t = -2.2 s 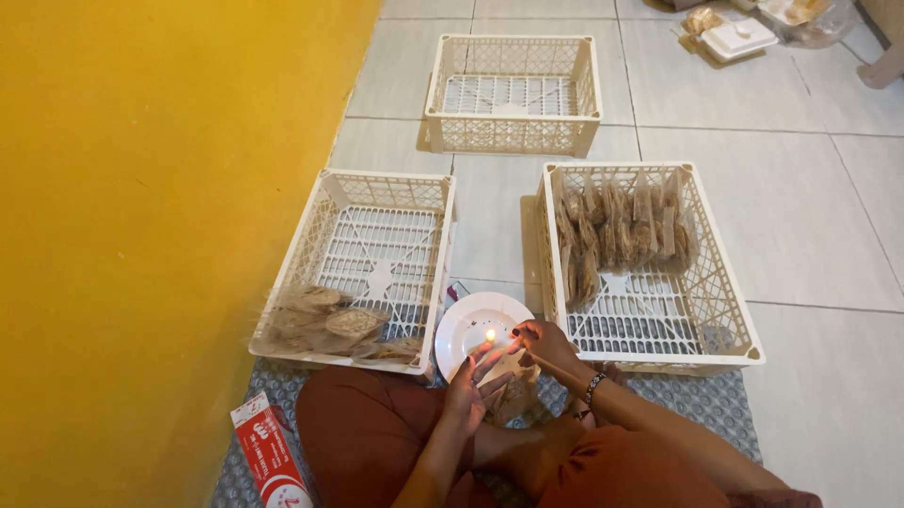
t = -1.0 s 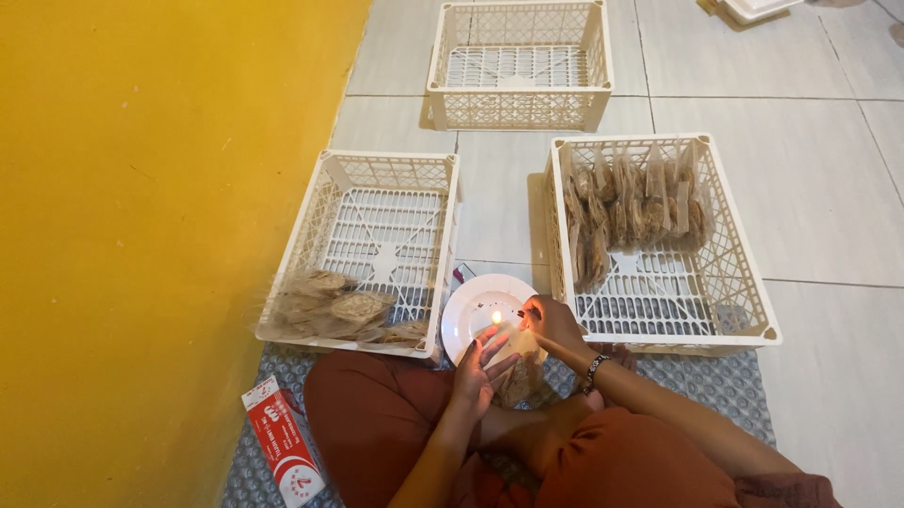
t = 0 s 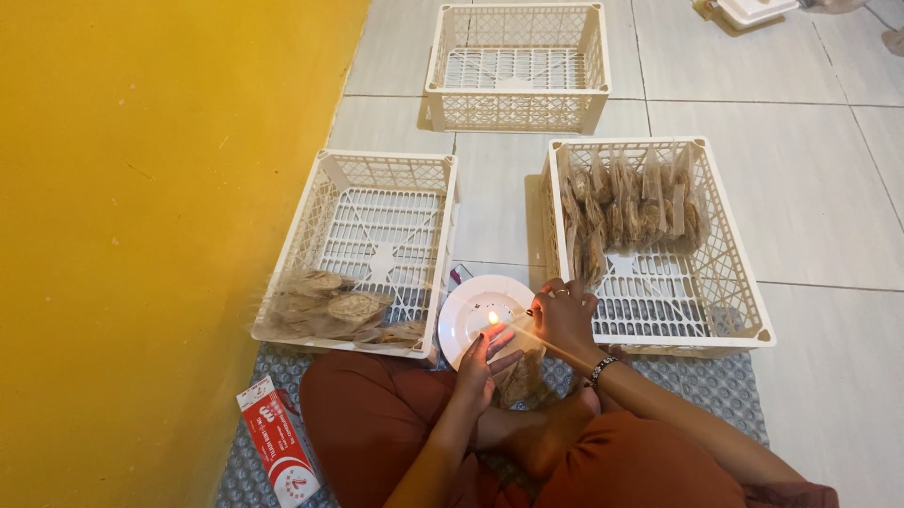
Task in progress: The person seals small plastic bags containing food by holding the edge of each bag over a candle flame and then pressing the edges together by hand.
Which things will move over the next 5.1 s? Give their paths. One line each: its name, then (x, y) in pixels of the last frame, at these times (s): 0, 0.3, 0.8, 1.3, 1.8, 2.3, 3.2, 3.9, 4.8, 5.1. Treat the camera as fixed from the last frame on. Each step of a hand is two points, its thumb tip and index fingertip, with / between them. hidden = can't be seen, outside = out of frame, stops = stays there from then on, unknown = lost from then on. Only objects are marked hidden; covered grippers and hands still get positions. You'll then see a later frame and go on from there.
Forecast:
small clear plastic bag of brown crackers: (518, 364) (520, 364) (522, 364) (521, 364) (524, 362) (530, 366) (538, 373) (537, 373) (529, 372) (522, 369)
left hand: (481, 334)/(499, 327) (487, 331)/(506, 325) (484, 331)/(501, 325) (478, 336)/(494, 330) (482, 348)/(496, 341) (515, 365)/(517, 361) (519, 367)/(525, 363) (514, 361)/(519, 360) (498, 356)/(504, 354) (492, 350)/(500, 345)
right hand: (537, 316)/(537, 316) (545, 314)/(545, 314) (541, 315)/(542, 313) (531, 315)/(534, 314) (537, 322)/(538, 322) (536, 365)/(528, 325) (533, 348)/(538, 363) (533, 367)/(532, 356) (533, 342)/(536, 343) (531, 331)/(535, 335)

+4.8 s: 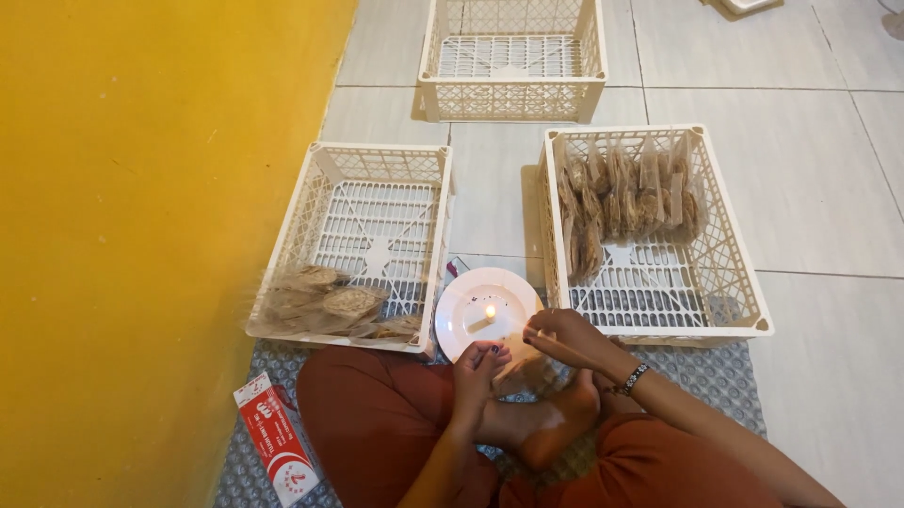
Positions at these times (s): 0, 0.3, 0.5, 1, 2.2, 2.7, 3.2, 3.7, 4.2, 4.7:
left hand: (494, 351)/(500, 348) (488, 345)/(496, 340) (487, 336)/(491, 336) (480, 333)/(485, 334) (488, 329)/(492, 331) (492, 327)/(496, 332) (488, 338)/(491, 337) (495, 371)/(470, 332) (497, 367)/(437, 329) (496, 356)/(494, 355)
right hand: (529, 337)/(532, 338) (527, 325)/(531, 330) (526, 320)/(532, 328) (526, 316)/(529, 324) (533, 315)/(538, 324) (540, 318)/(541, 323) (535, 324)/(534, 325) (522, 339)/(526, 342) stops

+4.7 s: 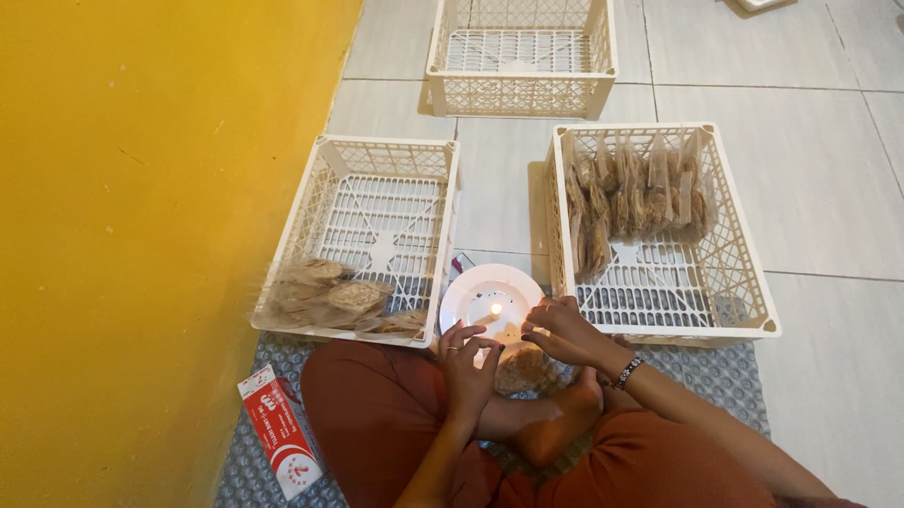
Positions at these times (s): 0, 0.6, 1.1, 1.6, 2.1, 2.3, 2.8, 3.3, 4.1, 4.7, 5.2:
left hand: (500, 350)/(498, 349) (493, 343)/(493, 341) (484, 343)/(479, 332) (485, 354)/(493, 342) (494, 356)/(493, 342) (494, 355)/(494, 346) (491, 352)/(490, 354) (485, 354)/(490, 350) (506, 358)/(498, 339) (508, 355)/(504, 350) (486, 364)/(483, 364)
right hand: (524, 336)/(529, 337) (522, 330)/(526, 334) (536, 320)/(532, 301) (540, 332)/(528, 326) (531, 336)/(527, 327) (530, 336)/(526, 327) (529, 331)/(532, 335) (527, 329)/(528, 324) (523, 333)/(526, 341) stops

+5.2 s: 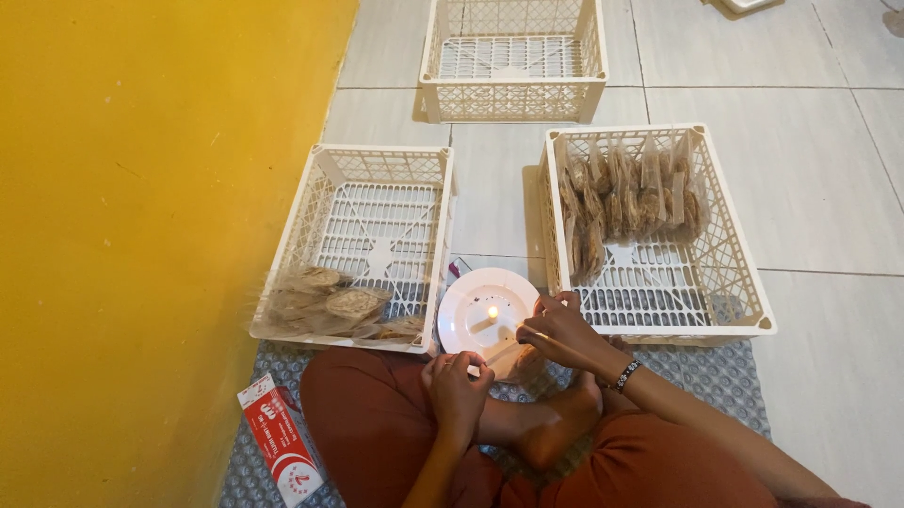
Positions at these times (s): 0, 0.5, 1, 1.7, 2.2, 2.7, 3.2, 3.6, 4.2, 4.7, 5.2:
left hand: (484, 368)/(481, 369) (484, 379)/(477, 381) (481, 380)/(477, 377) (494, 375)/(482, 350) (509, 356)/(509, 350) (519, 351)/(510, 352) (520, 356)/(513, 357) (513, 366)/(509, 366) (512, 369)/(507, 370) (518, 361)/(514, 359) (515, 361)/(512, 361)
right hand: (520, 336)/(526, 345) (522, 341)/(527, 348) (522, 335)/(529, 346) (522, 331)/(528, 341) (527, 334)/(527, 337) (525, 343)/(521, 340) (524, 349)/(525, 343) (529, 345)/(529, 342) (536, 336)/(527, 326) (529, 351)/(526, 350) (526, 347)/(528, 345)

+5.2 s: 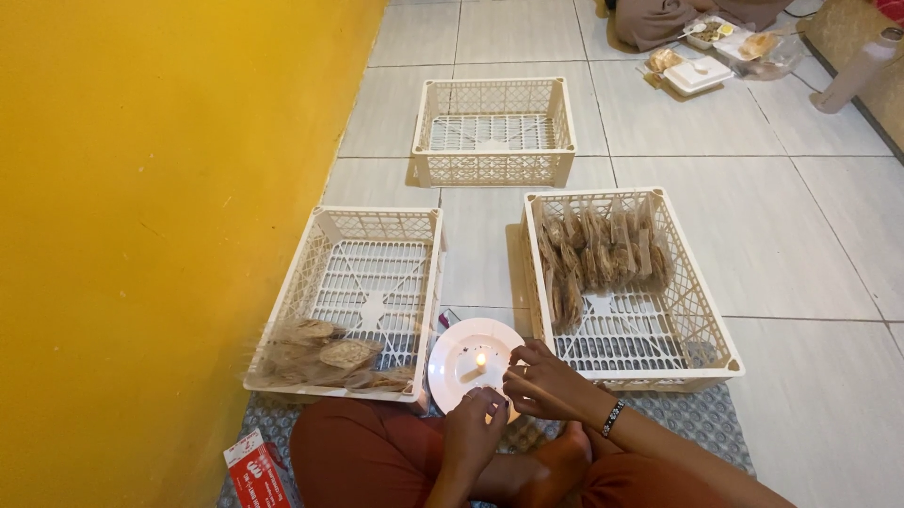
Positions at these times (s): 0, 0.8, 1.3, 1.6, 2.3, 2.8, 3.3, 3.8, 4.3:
left hand: (503, 409)/(500, 408) (502, 409)/(497, 411) (503, 414)/(501, 402) (506, 409)/(510, 407) (498, 406)/(503, 403) (500, 408)/(506, 404) (488, 411)/(494, 405) (474, 404)/(484, 389) (471, 400)/(489, 403)
right hand: (513, 394)/(514, 391) (521, 387)/(516, 379) (524, 390)/(523, 384) (516, 397)/(515, 385) (512, 379)/(524, 379) (511, 395)/(513, 394) (512, 382)/(518, 388) (516, 374)/(508, 374) (521, 376)/(518, 388)

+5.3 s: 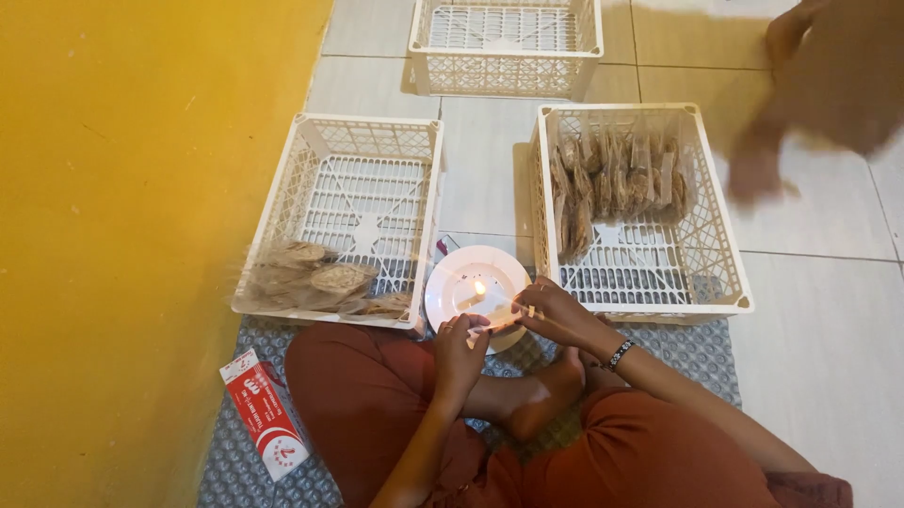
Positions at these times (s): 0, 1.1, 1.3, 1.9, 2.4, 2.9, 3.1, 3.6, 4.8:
small clear plastic bag of brown crackers: (501, 325) (503, 324) (504, 325) (507, 325) (505, 330) (508, 333) (509, 332) (507, 334) (518, 343)
left hand: (489, 334)/(488, 326) (483, 328)/(486, 324) (486, 326)/(490, 320) (495, 329)/(493, 321) (498, 331)/(499, 326) (502, 336)/(501, 330) (504, 334)/(504, 328) (506, 332)/(505, 327) (512, 342)/(511, 337)
right hand: (521, 323)/(520, 316) (517, 305)/(531, 319) (519, 315)/(525, 315) (522, 316)/(523, 318) (510, 332)/(508, 324) (509, 331)/(511, 329) (511, 329)/(515, 328) (512, 328)/(517, 327) (530, 326)/(534, 325)

